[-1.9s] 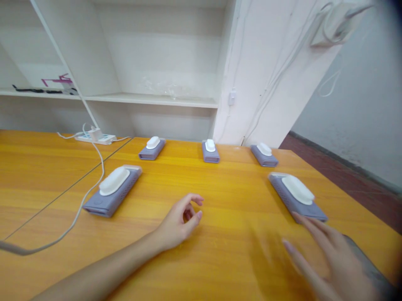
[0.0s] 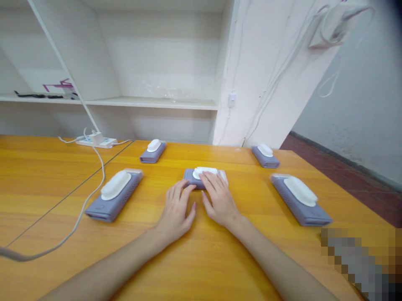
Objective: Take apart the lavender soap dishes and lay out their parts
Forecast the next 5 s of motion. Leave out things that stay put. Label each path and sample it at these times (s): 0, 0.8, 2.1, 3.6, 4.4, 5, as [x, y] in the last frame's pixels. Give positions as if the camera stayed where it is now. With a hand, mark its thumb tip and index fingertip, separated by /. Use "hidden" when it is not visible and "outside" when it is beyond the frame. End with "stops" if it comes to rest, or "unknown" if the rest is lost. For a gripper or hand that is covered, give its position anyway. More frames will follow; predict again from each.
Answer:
lavender soap dish body: [196, 180] [207, 177] [208, 180] [199, 174] [202, 175] [204, 174]
white oval brush insert: [205, 171] [206, 168] [207, 172] [197, 165] [200, 166] [202, 169]
small white roller end cap: [223, 176] hidden hidden [215, 168] [218, 169] [221, 171]
left hand: [193, 204]/[197, 187] [208, 183]/[199, 166] [208, 187]/[200, 166] [200, 178]/[190, 166] [199, 179]/[193, 161] [200, 181]/[195, 159]
right hand: [206, 194]/[199, 176] [210, 183]/[214, 166] [208, 186]/[217, 168] [217, 177]/[224, 166] [213, 182]/[218, 161] [210, 183]/[219, 162]

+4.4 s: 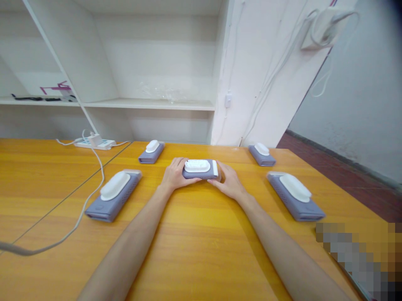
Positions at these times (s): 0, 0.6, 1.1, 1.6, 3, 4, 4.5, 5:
lavender soap dish body: [199, 174] [201, 172] [202, 175] [195, 165] [197, 171] [198, 174] [197, 174] [202, 178]
small white roller end cap: [215, 168] [218, 170] [219, 175] [218, 170] [218, 171] [222, 168] [220, 169] [224, 164]
left hand: [197, 178]/[191, 160] [198, 180]/[192, 159] [198, 183]/[194, 161] [194, 174]/[184, 155] [197, 178]/[189, 159] [197, 179]/[190, 163] [197, 177]/[189, 163] [199, 182]/[193, 162]
right hand: [211, 180]/[215, 160] [208, 181]/[216, 161] [209, 185]/[217, 169] [212, 175]/[223, 165] [217, 176]/[219, 164] [219, 174]/[226, 163] [218, 172]/[220, 163] [206, 186]/[211, 167]

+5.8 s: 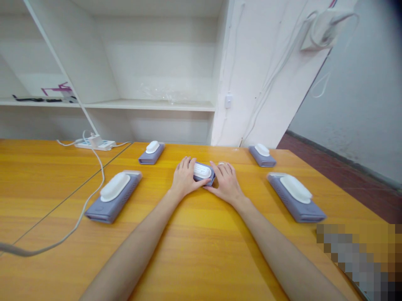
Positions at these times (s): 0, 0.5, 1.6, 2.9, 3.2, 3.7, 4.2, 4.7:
lavender soap dish body: [204, 178] [203, 177] [202, 175] [200, 174] [202, 173] [203, 170] stops
left hand: [208, 180]/[197, 160] [210, 176]/[195, 161] [208, 176]/[194, 161] [195, 167]/[189, 159] [203, 174]/[193, 159] [204, 180]/[205, 167] [199, 176]/[204, 165] [197, 174]/[201, 165]
right hand: [205, 186]/[211, 163] [206, 185]/[210, 162] [207, 184]/[207, 166] [207, 185]/[208, 165] [209, 183]/[210, 163] [212, 181]/[210, 163] [218, 179]/[210, 163] [216, 181]/[208, 164]

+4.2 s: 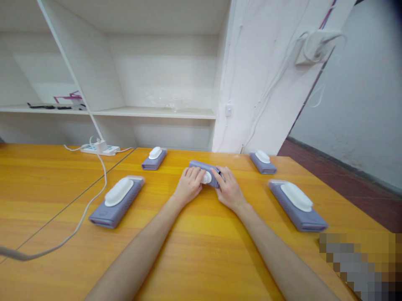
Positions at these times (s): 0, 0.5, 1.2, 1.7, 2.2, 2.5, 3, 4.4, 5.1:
right hand: [220, 185]/[212, 169] [217, 187]/[210, 170] [217, 186]/[211, 170] [214, 188]/[211, 170] [215, 187]/[211, 170] [212, 188]/[209, 171] [213, 188]/[209, 171] stops

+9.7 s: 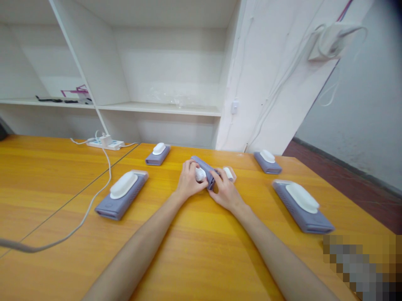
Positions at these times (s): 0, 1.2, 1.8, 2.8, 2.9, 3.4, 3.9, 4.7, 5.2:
lavender soap dish body: [205, 170] [206, 181] [208, 180] [208, 180] [209, 180] [209, 179] [201, 176] [201, 173] [199, 172]
white oval brush insert: [200, 175] [203, 171] [204, 169] [205, 170] [205, 170] [205, 168] [213, 165] [224, 175] [223, 174]
left hand: [204, 179]/[201, 169] [211, 176]/[200, 163] [210, 173]/[201, 165] [210, 173]/[202, 163] [210, 173]/[202, 163] [211, 172]/[203, 162] [221, 163]/[215, 161] [214, 182]/[209, 177] [212, 181]/[209, 174]
right hand: [212, 188]/[210, 171] [210, 189]/[210, 175] [210, 188]/[211, 175] [210, 188]/[211, 174] [210, 188]/[211, 174] [210, 187]/[210, 174] [211, 184]/[223, 163] [222, 177]/[224, 169] [222, 178]/[224, 172]

